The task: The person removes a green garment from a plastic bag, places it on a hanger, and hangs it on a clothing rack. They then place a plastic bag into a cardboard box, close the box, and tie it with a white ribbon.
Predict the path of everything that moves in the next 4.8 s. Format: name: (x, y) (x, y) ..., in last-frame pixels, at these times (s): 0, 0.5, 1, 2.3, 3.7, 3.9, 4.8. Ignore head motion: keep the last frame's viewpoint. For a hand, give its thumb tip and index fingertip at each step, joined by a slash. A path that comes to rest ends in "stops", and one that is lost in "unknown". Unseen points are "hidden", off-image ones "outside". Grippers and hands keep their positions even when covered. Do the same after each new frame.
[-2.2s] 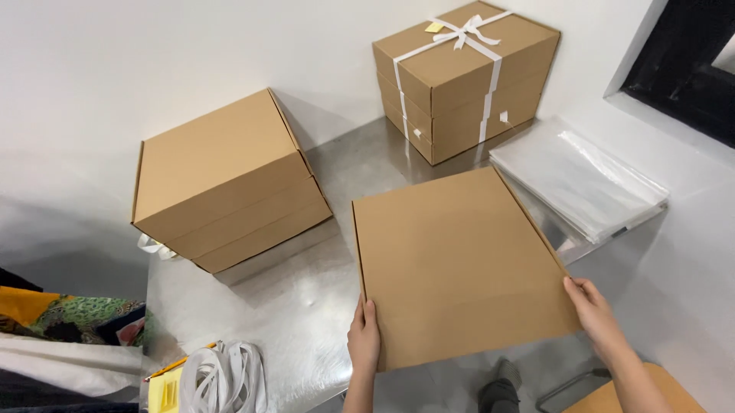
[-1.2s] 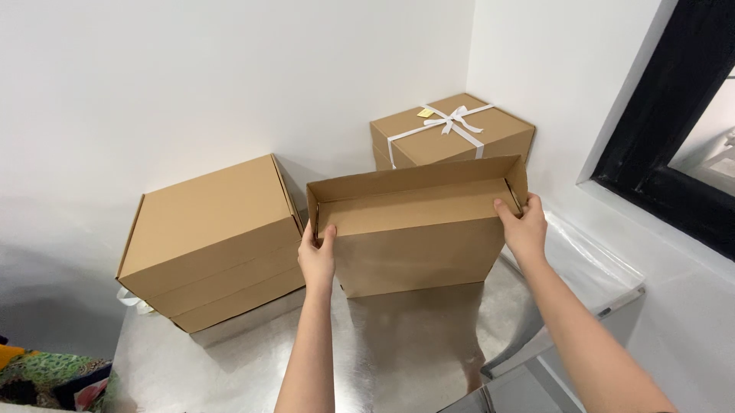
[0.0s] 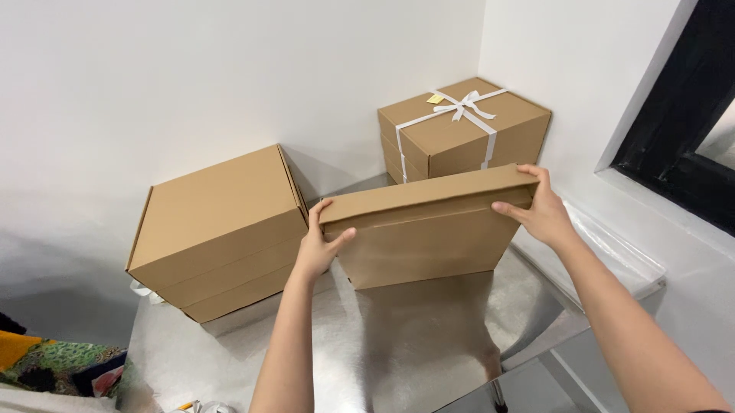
plain brown cardboard box: (430, 227) (428, 232) (415, 190) (199, 205) (200, 193) stops
left hand: (357, 228)/(331, 198) (347, 228)/(320, 213) (277, 202)/(267, 191) (103, 261)/(77, 270) (293, 348)/(262, 336) (323, 377)/(320, 357) (336, 394)/(331, 369)
right hand: (494, 202)/(520, 167) (520, 203)/(541, 186) (514, 188)/(519, 170) (248, 215)/(267, 186) (347, 311)/(347, 295) (370, 338)/(369, 322) (405, 367)/(401, 342)

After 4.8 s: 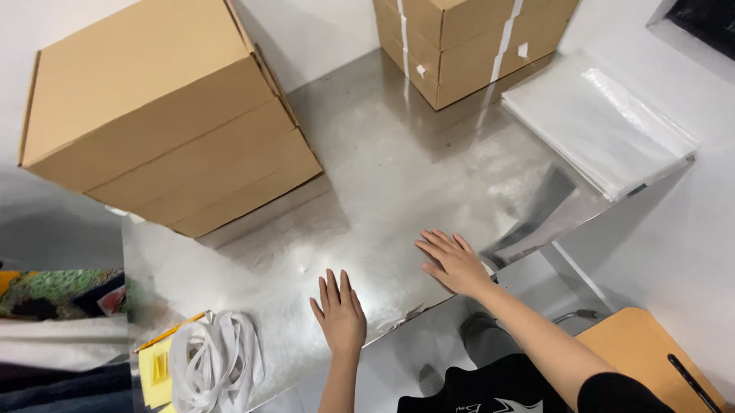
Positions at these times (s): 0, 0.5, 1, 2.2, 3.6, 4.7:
brown cardboard gift box: (473, 14) (473, 14) (473, 14) outside (397, 227) (395, 224)
white ribbon: (513, 11) (513, 11) (513, 11) outside (376, 219) (379, 216)
yellow sticky note: outside outside outside outside (333, 204) (319, 215)
left hand: (352, 293)/(344, 271) (403, 207)/(385, 194) (434, 163)/(423, 156) (423, 115)/(413, 118) (307, 292)/(284, 281) (297, 285)/(268, 274)
right hand: (422, 264)/(415, 241) (504, 109)/(489, 110) outside/(526, 16) outside/(526, 21) (465, 260)/(483, 285) (320, 207)/(315, 199)

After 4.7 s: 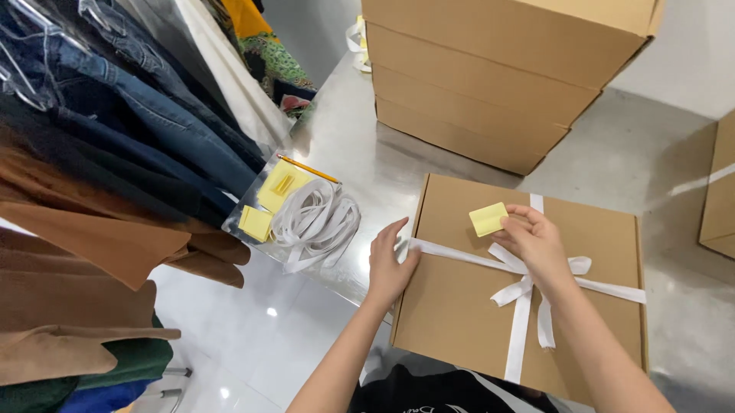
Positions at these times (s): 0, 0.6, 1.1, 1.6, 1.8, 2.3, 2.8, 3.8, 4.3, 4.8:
yellow sticky note: (488, 219) (356, 237) (264, 195) (277, 191) stops
left hand: (419, 252)/(407, 219) (350, 244)/(347, 234) (256, 181)/(256, 177) (269, 198)/(270, 195) (270, 193)/(270, 190) (273, 191)/(269, 186) (274, 191)/(271, 191) (267, 190)/(267, 185) (372, 200)/(378, 198) (531, 296)/(521, 269)
right hand: (504, 221)/(504, 208) (368, 231)/(368, 217) (336, 215)/(337, 204) (334, 222)/(335, 214) (337, 225)/(339, 216) (343, 238)/(346, 228) (346, 241)/(347, 231) (359, 240)/(361, 230) (489, 273)/(489, 262) (547, 303)/(555, 297)

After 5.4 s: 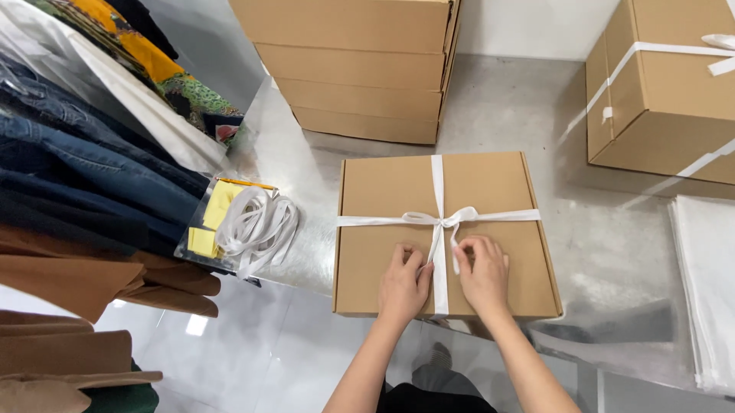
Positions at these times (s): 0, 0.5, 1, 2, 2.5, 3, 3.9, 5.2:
white ribbon: (440, 223) (425, 234) (421, 241) (450, 226) (434, 265) (432, 233) (485, 102) (428, 232)
left hand: (430, 267)/(422, 272) (324, 272)/(327, 283) (370, 358)/(367, 320) (361, 356)/(372, 314) (367, 354)/(369, 315) (394, 270)/(392, 257) (401, 227)/(393, 210) (400, 252)/(398, 228)
right hand: (455, 248)/(460, 249) (542, 282)/(544, 283) (442, 316)/(452, 307) outside (512, 365)/(509, 352) (458, 230)/(451, 214) (511, 63)/(510, 37) (470, 324)/(493, 343)

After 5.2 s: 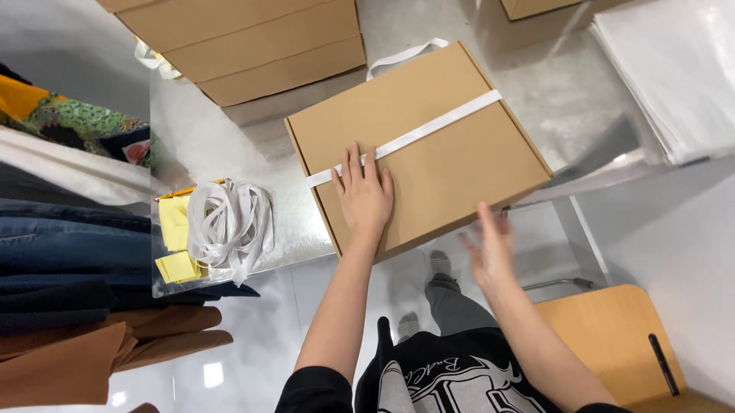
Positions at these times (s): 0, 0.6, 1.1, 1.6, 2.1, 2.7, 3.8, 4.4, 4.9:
brown cardboard gift box: (416, 151) (442, 177) (488, 209) (554, 252) (581, 141) (509, 92) (501, 101) stops
white ribbon: (402, 140) (421, 155) (478, 181) (370, 176) (326, 217) (335, 238) (463, 331) outside outside
left hand: (385, 172)/(372, 151) (421, 198)/(404, 167) (492, 167)/(487, 166) (353, 119)/(355, 120) (295, 162)/(298, 165) (322, 197)/(324, 194) (434, 281)/(469, 289) outside outside
right hand: (480, 197)/(502, 210) (482, 218)/(477, 227) (586, 233)/(566, 238) (683, 244)/(655, 243) (660, 173)/(637, 179) (523, 137)/(521, 166) (471, 324)/(450, 303) outside outside

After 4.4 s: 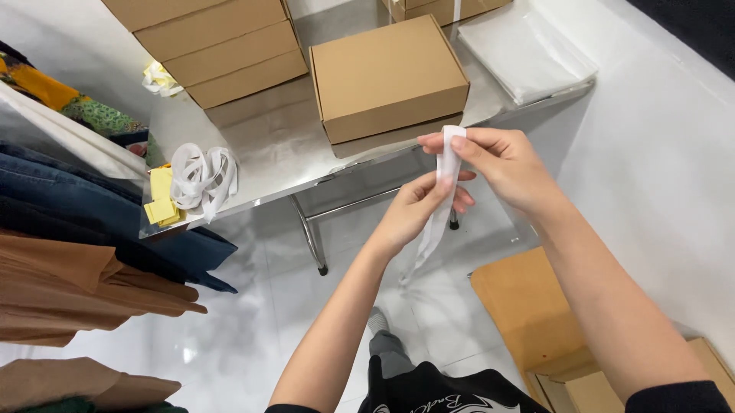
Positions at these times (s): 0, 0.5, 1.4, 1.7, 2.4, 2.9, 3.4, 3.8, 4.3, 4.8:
white ribbon: (444, 184) (484, 245) (469, 246) (470, 244) (463, 243) (491, 245) (487, 247) (503, 246) (500, 253) (474, 249)
left hand: (444, 177)/(468, 176) (515, 201)/(536, 212) (467, 174)/(510, 177) (487, 191)/(520, 183) (421, 176)/(448, 168) (482, 242)/(488, 246) (478, 246)/(491, 239) (522, 256)/(533, 263) (533, 279)/(532, 287) (472, 223)/(500, 244)
right hand: (451, 140)/(428, 143) (513, 192)/(498, 234) (461, 250)/(446, 241) (460, 234)/(444, 248) (471, 280)/(455, 269) (494, 220)/(468, 204) (492, 216)/(465, 198) (505, 195)/(480, 183) (501, 188)/(472, 191) (528, 201)/(451, 211)

